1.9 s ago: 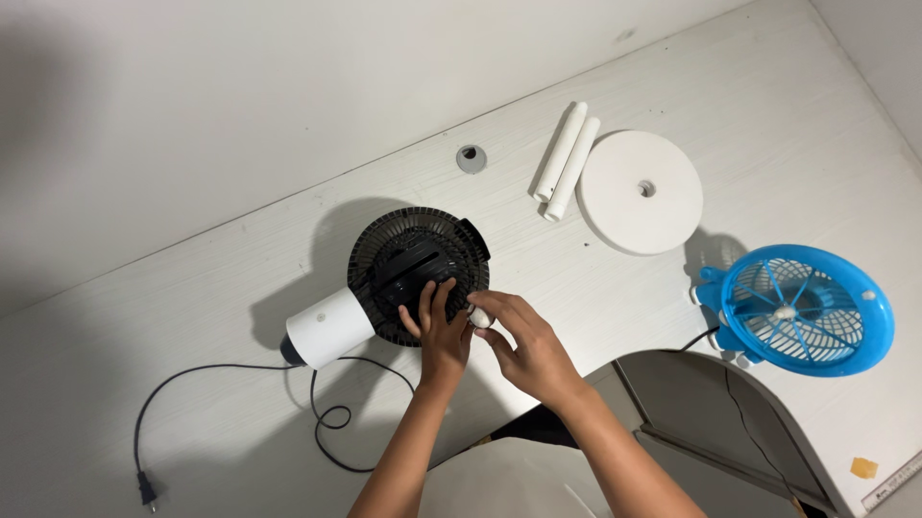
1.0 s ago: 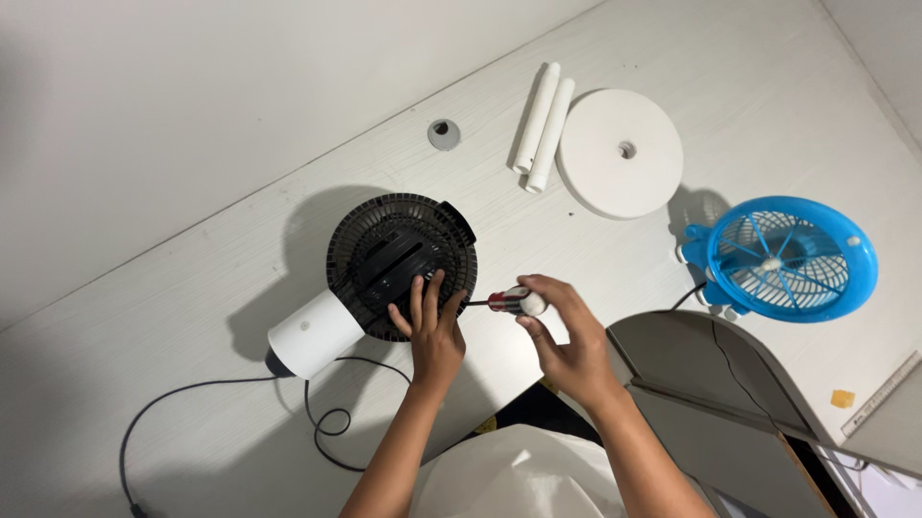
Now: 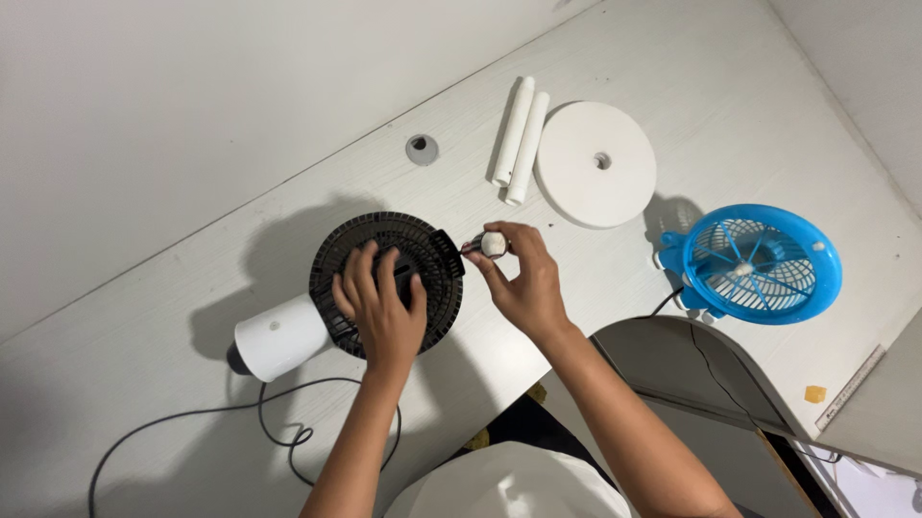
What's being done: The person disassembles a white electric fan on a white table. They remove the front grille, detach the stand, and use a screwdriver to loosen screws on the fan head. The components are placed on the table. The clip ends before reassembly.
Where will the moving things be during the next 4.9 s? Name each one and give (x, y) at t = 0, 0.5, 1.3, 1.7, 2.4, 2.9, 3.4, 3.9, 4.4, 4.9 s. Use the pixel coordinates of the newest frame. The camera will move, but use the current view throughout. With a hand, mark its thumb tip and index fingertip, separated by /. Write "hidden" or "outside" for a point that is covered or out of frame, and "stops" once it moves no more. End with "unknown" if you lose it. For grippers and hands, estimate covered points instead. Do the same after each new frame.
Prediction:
red and white handled screwdriver: (486, 245) (473, 232) (463, 232) (458, 234) stops
left hand: (413, 278)/(394, 257) (412, 266)/(384, 241) (407, 265)/(379, 243) stops
right hand: (468, 257)/(486, 227) (458, 224)/(484, 244) (453, 248)/(458, 214) (465, 250)/(453, 238) (450, 247)/(444, 216) (455, 234)/(450, 213) (453, 236)/(459, 213) (462, 237)/(470, 212) (452, 236)/(473, 213) (449, 234)/(466, 209)

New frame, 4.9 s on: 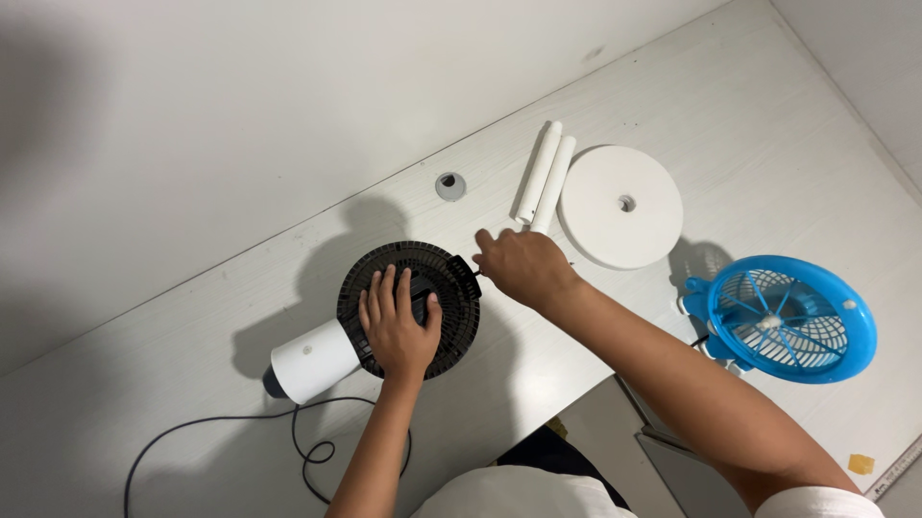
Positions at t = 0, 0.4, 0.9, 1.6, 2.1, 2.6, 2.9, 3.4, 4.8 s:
red and white handled screwdriver: (481, 270) (491, 254) (498, 250) (496, 255) (503, 263) (497, 261) (499, 262) (494, 256) (510, 237)
black and white fan head: (388, 322) (391, 319) (390, 318) (391, 323) (390, 325) (389, 326) (389, 324) (392, 324) (411, 321)
right hand: (474, 267)/(491, 244) (477, 268)/(506, 247) (482, 244)/(489, 233) (501, 263)/(498, 237) (506, 259)/(522, 240) (524, 233)/(503, 240) (481, 248)/(510, 246) (473, 241)/(503, 227) (506, 228)/(497, 227)

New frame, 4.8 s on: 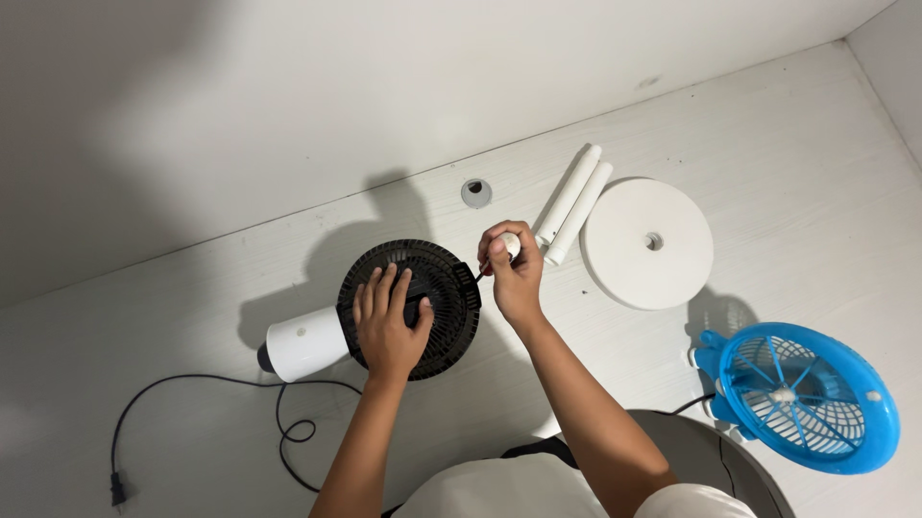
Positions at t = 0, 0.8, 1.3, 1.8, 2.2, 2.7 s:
red and white handled screwdriver: (500, 252) (606, 329) (632, 414) (597, 386) (610, 352) (622, 318)
black and white fan head: (388, 317) (398, 312) (398, 312) (398, 312) (398, 312) (441, 321)
small screw: hidden (505, 323) (514, 356) (564, 369) hidden hidden
left hand: (422, 298)/(407, 274) (498, 332)/(494, 309) (516, 364)/(512, 356) (557, 376)/(564, 367) (560, 356)/(562, 330) (483, 318)/(434, 292)
right hand: (495, 242)/(490, 239) (696, 322)/(669, 319) (680, 383)/(678, 393) (565, 371)/(572, 376) (583, 344)/(594, 346) (608, 317)/(617, 314)

